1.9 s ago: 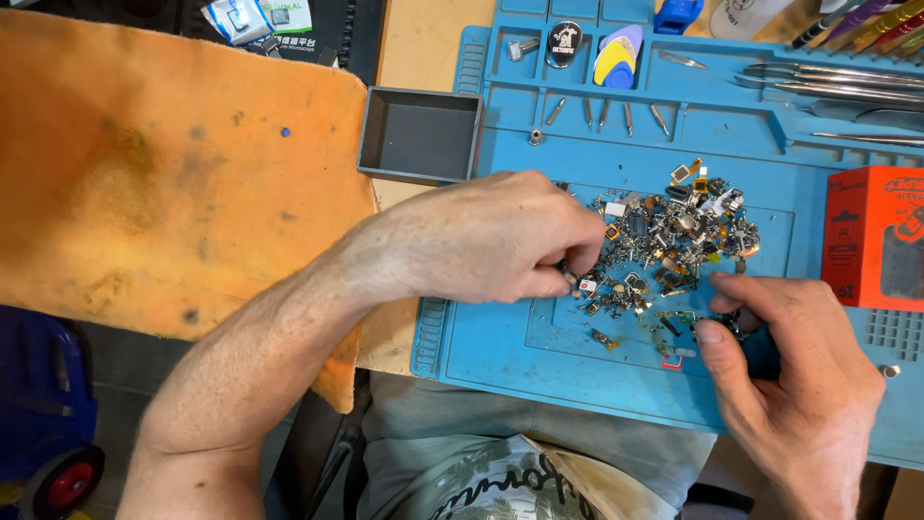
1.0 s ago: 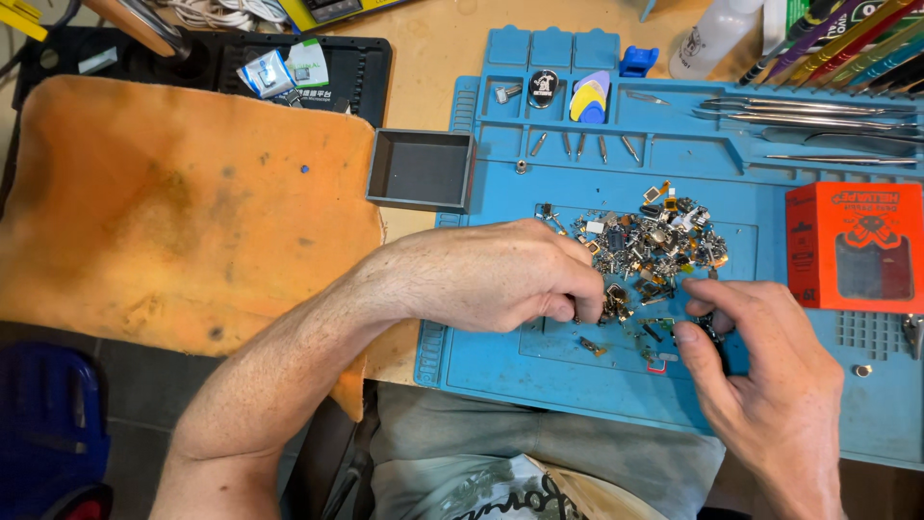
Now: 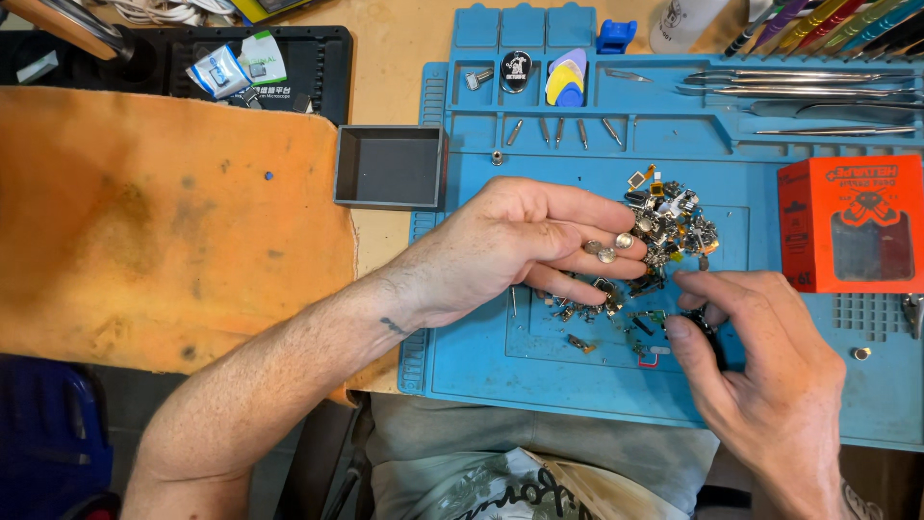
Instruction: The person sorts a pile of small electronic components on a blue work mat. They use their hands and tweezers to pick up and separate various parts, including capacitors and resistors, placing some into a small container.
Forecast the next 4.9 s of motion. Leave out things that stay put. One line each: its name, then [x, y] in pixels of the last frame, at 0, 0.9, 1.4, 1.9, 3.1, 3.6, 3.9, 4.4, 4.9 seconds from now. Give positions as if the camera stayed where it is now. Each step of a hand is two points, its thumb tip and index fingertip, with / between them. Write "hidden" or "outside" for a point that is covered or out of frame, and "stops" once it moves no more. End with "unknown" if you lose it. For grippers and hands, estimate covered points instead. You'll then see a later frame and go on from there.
left hand: [589, 245]/[637, 231] [660, 305]/[671, 332] outside outside [601, 274]/[601, 273] [619, 322]/[610, 297] [621, 318]/[608, 313] [614, 324]/[612, 318] [612, 337]/[624, 321]
right hand: [682, 317]/[681, 290] [665, 334]/[661, 323] [622, 302]/[610, 279] [696, 347]/[692, 320] [650, 345]/[645, 321] [658, 334]/[656, 312] [677, 323]/[670, 314] [687, 322]/[679, 317] [698, 330]/[692, 328]

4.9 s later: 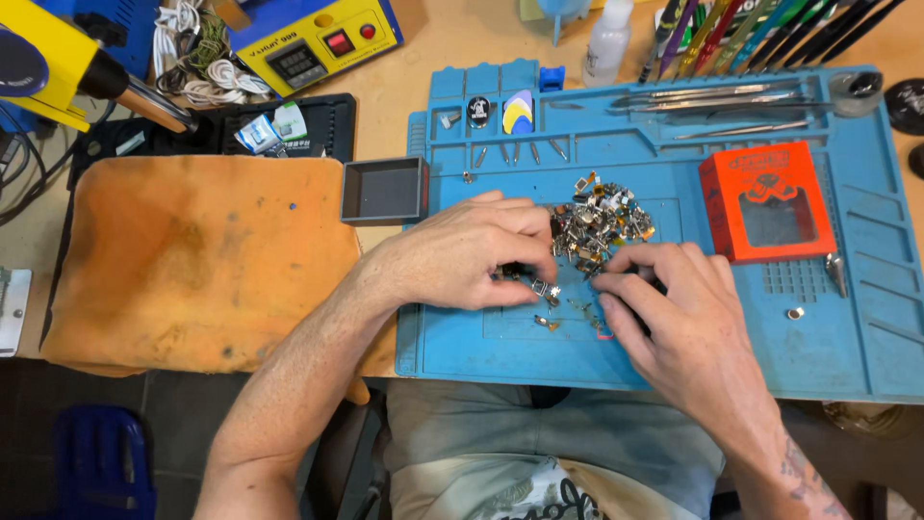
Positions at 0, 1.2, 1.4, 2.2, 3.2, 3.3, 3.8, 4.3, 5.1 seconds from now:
right hand: [609, 301]/[602, 298] [616, 300]/[610, 300] [635, 290]/[620, 285] [621, 284]/[613, 251] [616, 277]/[617, 272] [618, 276]/[617, 273] [616, 283]/[606, 273] [536, 252]/[545, 261] [571, 260]/[571, 265]

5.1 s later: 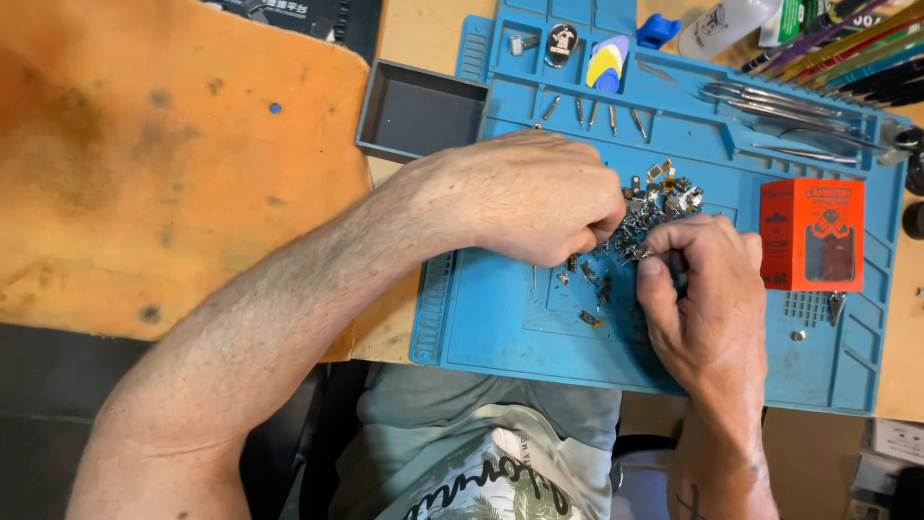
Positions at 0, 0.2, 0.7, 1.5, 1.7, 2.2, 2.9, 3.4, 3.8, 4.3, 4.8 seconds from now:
small round coin vibration motor: hidden hidden hidden hidden hidden hidden hidden hidden [651, 300] [667, 298] [684, 295]
left hand: [575, 235]/[564, 261] [633, 273]/[609, 269] [620, 252]/[606, 263] [602, 162]/[575, 150] [600, 165]/[576, 152] [595, 167]/[566, 159] [604, 166]/[590, 138] [641, 315]/[620, 295] [629, 301]/[612, 284] [637, 293]/[618, 292] [675, 305]/[665, 301]
right hand: [656, 265]/[654, 270] [635, 268]/[647, 266] [643, 251]/[650, 272] [634, 301]/[645, 311] [632, 301]/[641, 309] [621, 303]/[633, 313] [628, 316]/[636, 320] [650, 318]/[652, 315] [661, 315]/[659, 313] [658, 312]/[662, 310] [690, 312]/[687, 313]

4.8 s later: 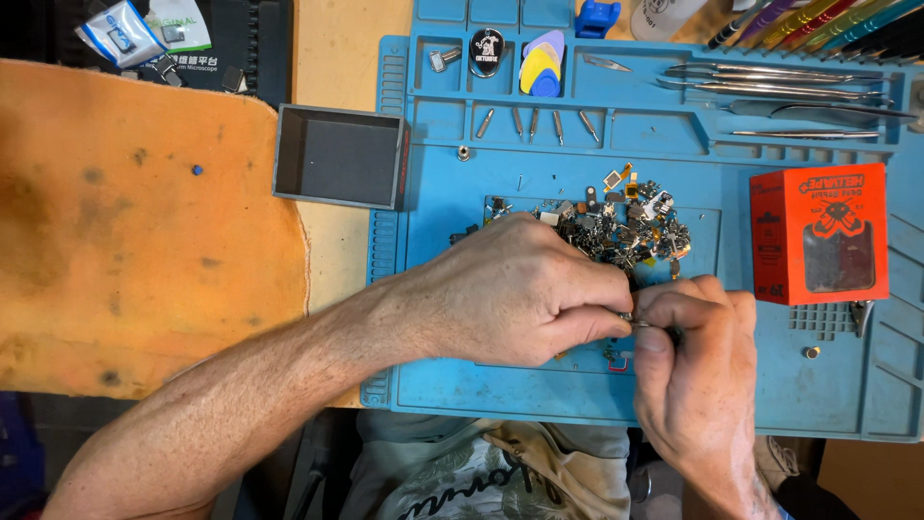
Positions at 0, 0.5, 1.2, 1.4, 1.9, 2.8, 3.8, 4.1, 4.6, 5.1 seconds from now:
small round coin vibration motor: [635, 322] [693, 337] [773, 359] [796, 365] [801, 373] stops
left hand: [625, 335]/[615, 330] [601, 300]/[562, 304] [561, 286]/[515, 296] [578, 308]/[519, 303] [606, 315]/[572, 306] [629, 319]/[617, 326] [586, 330]/[577, 333] [594, 321]/[576, 340] [600, 333]/[570, 344] [603, 340]/[599, 353]
right hand: [654, 335]/[659, 333] [664, 345]/[653, 356] [845, 367]/[842, 430] [797, 386]/[816, 405] [604, 313]/[628, 293] [656, 318]/[647, 317] [631, 311]/[623, 310] [607, 323]/[620, 301] [601, 331]/[610, 314] [597, 338]/[632, 352]

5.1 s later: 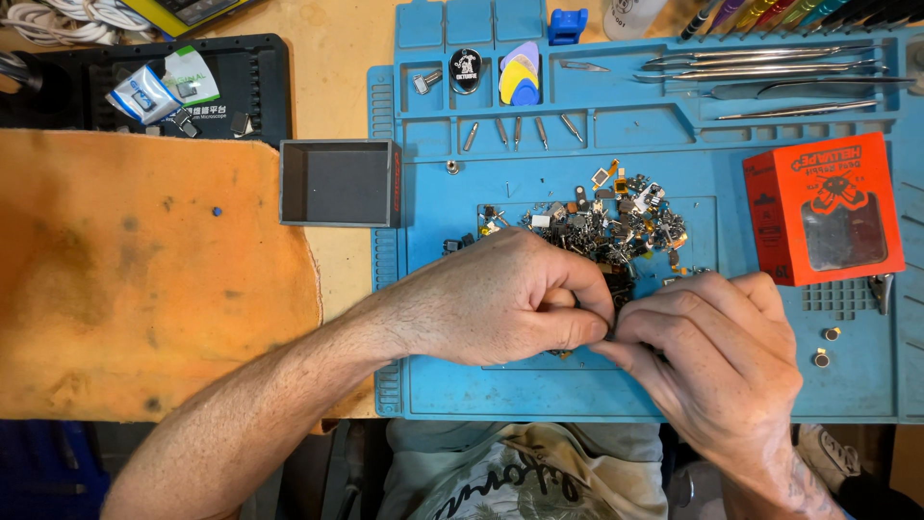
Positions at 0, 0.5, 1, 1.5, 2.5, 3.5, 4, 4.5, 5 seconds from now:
small dark oval component: hidden hidden [603, 318] [810, 336] stops
small shiny metal disc: hidden hidden hidden [565, 259] [628, 299] hidden hidden hidden hidden
left hand: [598, 338]/[594, 351] [592, 331]/[581, 338] [586, 279]/[598, 289] [572, 284]/[635, 255] [602, 297]/[663, 294] [552, 266]/[568, 240] [587, 282]/[601, 283] [558, 299]/[529, 309] [563, 285]/[545, 297]
right hand: [591, 335]/[628, 348] [594, 331]/[611, 329] [603, 320]/[616, 324] [824, 366]/[842, 378] [614, 308]/[640, 296] outside [668, 342]/[680, 338] [620, 317]/[632, 301] [633, 299]/[642, 291]

